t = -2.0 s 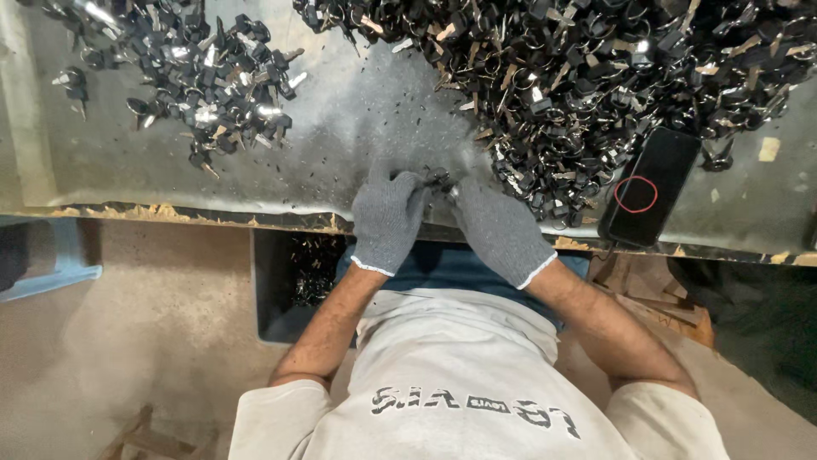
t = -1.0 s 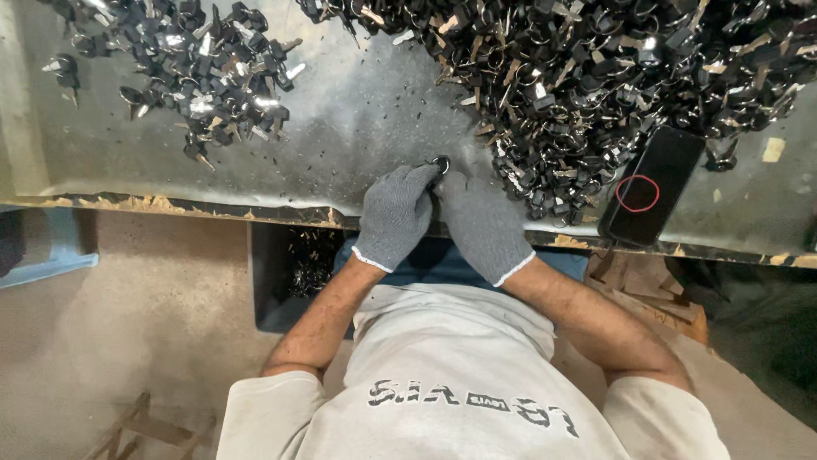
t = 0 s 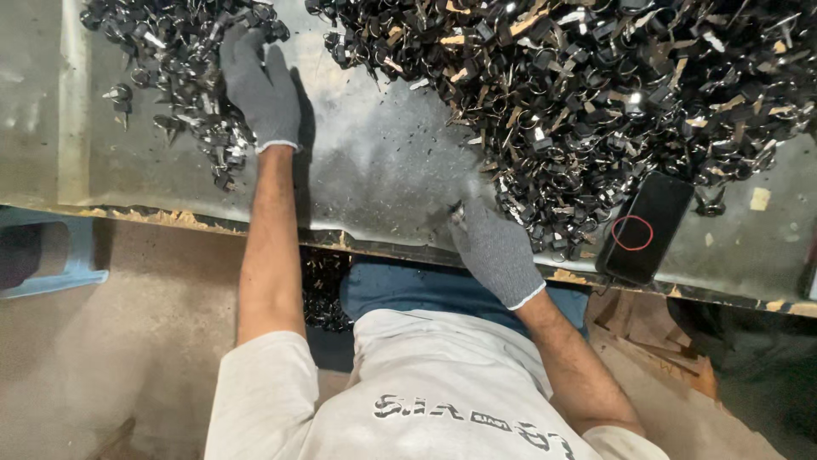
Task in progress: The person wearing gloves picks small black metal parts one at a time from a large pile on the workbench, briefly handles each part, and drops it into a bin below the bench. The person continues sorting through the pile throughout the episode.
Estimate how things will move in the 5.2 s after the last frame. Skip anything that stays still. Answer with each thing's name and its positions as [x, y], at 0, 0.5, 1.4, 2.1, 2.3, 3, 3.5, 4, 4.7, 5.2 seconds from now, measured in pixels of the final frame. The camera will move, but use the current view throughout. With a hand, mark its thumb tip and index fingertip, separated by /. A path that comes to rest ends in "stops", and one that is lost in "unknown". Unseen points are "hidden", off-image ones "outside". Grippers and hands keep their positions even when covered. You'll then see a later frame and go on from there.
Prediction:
small metal tool: [457, 215] [465, 209] [464, 212] [474, 242] [460, 227] [460, 232] [442, 224] [463, 232] hidden hidden
left hand: [273, 33]/[259, 11] [387, 8]/outside [450, 73]/[436, 65] [429, 228]/[423, 202] [425, 224]/[426, 210] [426, 235]/[414, 239] [421, 234]/[414, 233] [444, 220]/[438, 200] [424, 236]/[426, 225] [422, 233]/[425, 223]
right hand: [452, 224]/[467, 197] [456, 221]/[473, 185] [453, 224]/[469, 200] [460, 241]/[476, 215] [455, 245]/[470, 226] [453, 230]/[472, 226] [447, 240]/[457, 231] [458, 246]/[470, 226] [452, 241]/[449, 230] [457, 228]/[463, 227]

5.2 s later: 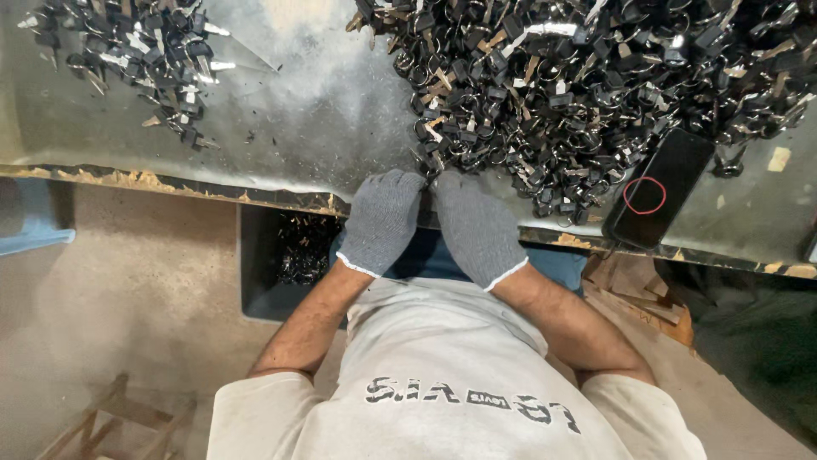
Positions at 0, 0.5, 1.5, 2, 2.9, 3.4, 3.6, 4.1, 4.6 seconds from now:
small metal tool: hidden [440, 180] [447, 190] [427, 190] [433, 192] [437, 192] [437, 188] [435, 177] [425, 192]
black-headed keys on a ring: hidden hidden hidden hidden [431, 146] [415, 170] [423, 173] [421, 164] [420, 174]
left hand: [417, 194]/[420, 184] [418, 193]/[414, 174] [421, 195]/[408, 192] [418, 198]/[408, 201] [436, 148]/[422, 138] [413, 187]/[404, 165] [411, 192]/[411, 180] [410, 191]/[404, 187] [416, 201]/[405, 205]
right hand: [455, 189]/[462, 188] [438, 199]/[452, 189] [454, 203]/[458, 182] [430, 208]/[442, 200] [438, 219]/[447, 189] [435, 206]/[443, 182] [435, 193]/[445, 185] [428, 196]/[443, 178] [426, 206]/[435, 180]

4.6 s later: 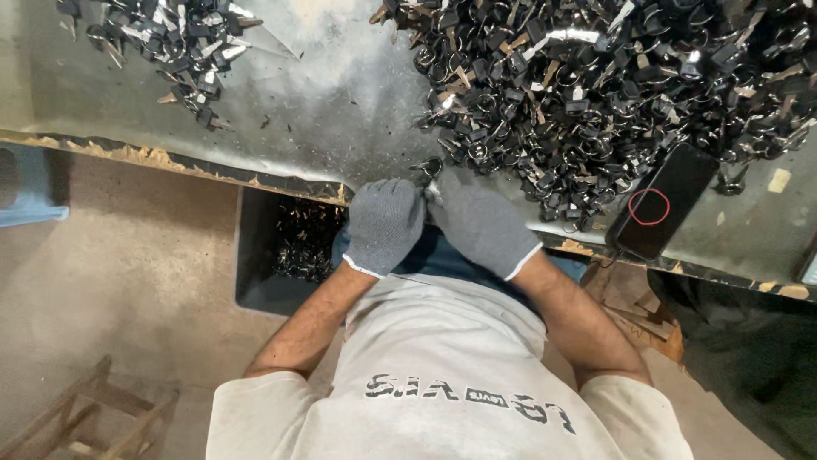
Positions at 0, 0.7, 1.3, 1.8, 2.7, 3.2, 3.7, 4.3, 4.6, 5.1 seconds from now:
small metal tool: [433, 189] [447, 185] [448, 189] [449, 193] hidden hidden [445, 186] [439, 189] [438, 178] hidden
black-headed keys on a ring: [429, 171] [432, 173] [432, 175] [434, 182] [437, 166] [433, 184] [299, 98] hidden hidden hidden
black-headed keys on a ring: hidden hidden hidden hidden hidden hidden hidden [399, 142] [426, 166] [423, 163]
left hand: [423, 198]/[412, 201] [420, 185]/[415, 172] [415, 190]/[421, 174] [419, 190]/[423, 175] [414, 189]/[428, 162] [422, 195]/[416, 191] [404, 142]/[399, 110] [383, 144]/[369, 125] [418, 180]/[421, 156] [408, 188]/[410, 173]
right hand: [432, 203]/[443, 178] [444, 203]/[461, 188] [451, 196]/[458, 192] [445, 203]/[458, 194] [437, 188]/[450, 186] [446, 203]/[461, 202] [440, 201]/[453, 175] [432, 206]/[440, 169] [441, 194]/[455, 186] [435, 193]/[444, 179]

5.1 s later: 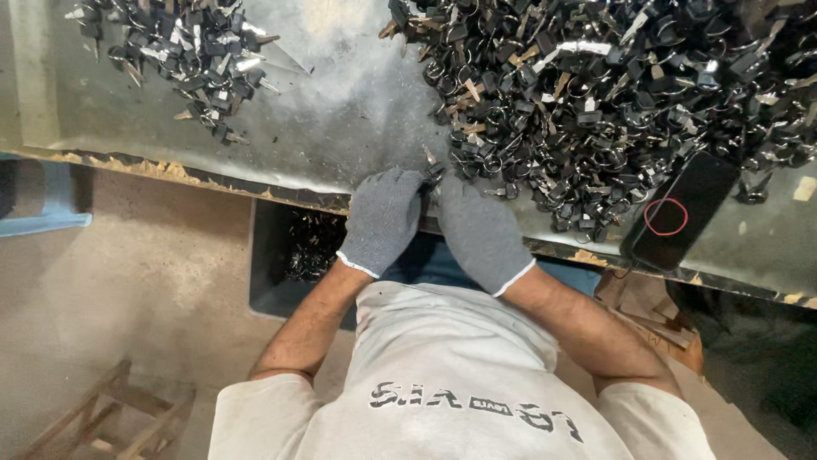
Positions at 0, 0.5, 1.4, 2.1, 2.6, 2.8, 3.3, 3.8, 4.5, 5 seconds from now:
small metal tool: hidden hidden hidden [446, 193] [442, 202] [430, 215] [439, 220] [464, 198] [451, 193] [442, 189]
black-headed keys on a ring: [433, 172] [429, 164] [423, 170] [434, 184] [431, 180] [432, 175] [436, 190] [442, 182] [439, 178] [295, 95]
left hand: [418, 198]/[420, 183] [418, 195]/[423, 177] [412, 196]/[413, 167] [421, 196]/[412, 195] [418, 197]/[409, 191] [427, 193]/[434, 158] [429, 201]/[436, 164] [429, 195]/[430, 182] [424, 196]/[427, 187] [416, 124]/[404, 107]
right hand: [446, 202]/[454, 188] [444, 194]/[443, 176] [437, 204]/[445, 194] [451, 207]/[460, 197] [443, 218]/[450, 185] [432, 235]/[442, 213] [446, 237]/[455, 203] [459, 212]/[474, 200] [458, 204]/[462, 189] [442, 201]/[452, 185]

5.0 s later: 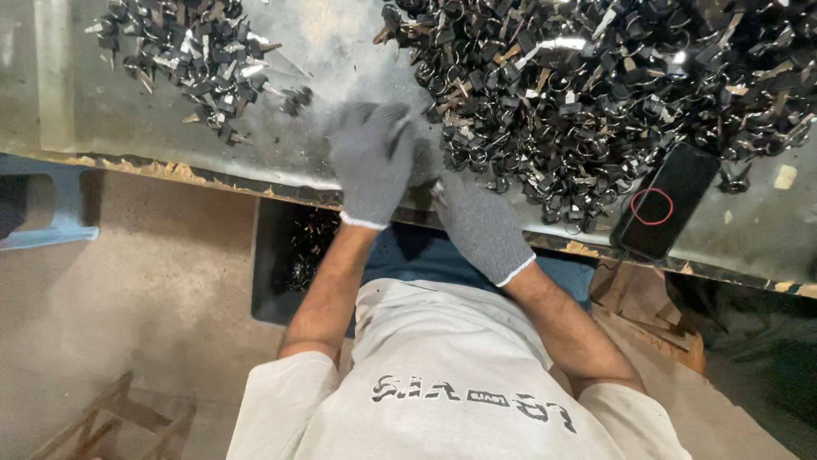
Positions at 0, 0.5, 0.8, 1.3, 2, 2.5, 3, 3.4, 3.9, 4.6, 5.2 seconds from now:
small metal tool: [438, 189] [436, 194] [438, 197] [450, 194] [451, 198] [452, 202] [442, 187] hidden hidden hidden hidden
black-headed keys on a ring: [296, 100] [268, 82] [268, 82] [268, 82] hidden hidden hidden hidden hidden hidden hidden
black-headed keys on a ring: hidden [426, 125] [427, 125] [426, 175] [428, 171] [422, 165] [425, 161] [429, 161] [427, 161] [429, 162] [434, 165]
left hand: [410, 124]/[399, 109] [399, 159]/[399, 118] [435, 141]/[411, 130] [422, 188]/[413, 164] [417, 194]/[417, 181] [438, 182]/[415, 146] [424, 187]/[409, 172] [414, 193]/[416, 179] [418, 191]/[418, 178] [413, 197]/[416, 169] [413, 197]/[422, 175]
right hand: [438, 200]/[447, 184] [439, 209]/[447, 183] [438, 210]/[447, 183] [447, 211]/[463, 192] [450, 196]/[453, 192] [450, 219]/[459, 191] [438, 208]/[447, 182] [441, 195]/[444, 188] [444, 192]/[450, 182] [447, 203]/[448, 181] [442, 206]/[447, 188]

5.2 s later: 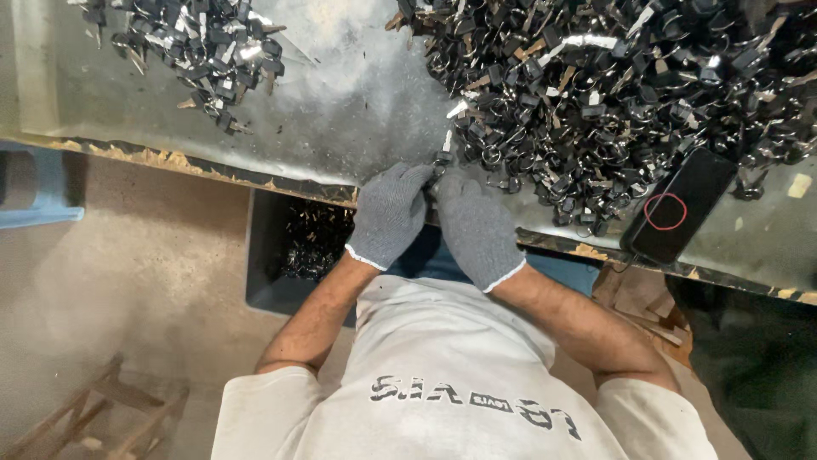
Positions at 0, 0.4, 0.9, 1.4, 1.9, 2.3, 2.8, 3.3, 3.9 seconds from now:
small metal tool: hidden [452, 175] [450, 186] [447, 198] [451, 205] [461, 178] hidden hidden hidden
black-headed keys on a ring: [442, 160] [441, 162] [438, 174] [270, 17] hidden hidden hidden hidden hidden
black-headed keys on a ring: hidden hidden hidden hidden [467, 159] [448, 162] [442, 163] [441, 160] [439, 155]
left hand: [419, 192]/[429, 169] [423, 188]/[421, 167] [433, 204]/[424, 203] [437, 140]/[455, 111] [450, 165]/[455, 134] [430, 181]/[433, 156] [426, 184]/[431, 167] [422, 183]/[427, 154] [406, 189]/[422, 158]
right hand: [447, 201]/[453, 183] [453, 190]/[469, 178] [452, 209]/[457, 203] [444, 216]/[456, 162] [451, 220]/[463, 200] [456, 199]/[468, 184] [455, 185]/[462, 176] [451, 191]/[460, 179] [425, 197]/[429, 186]

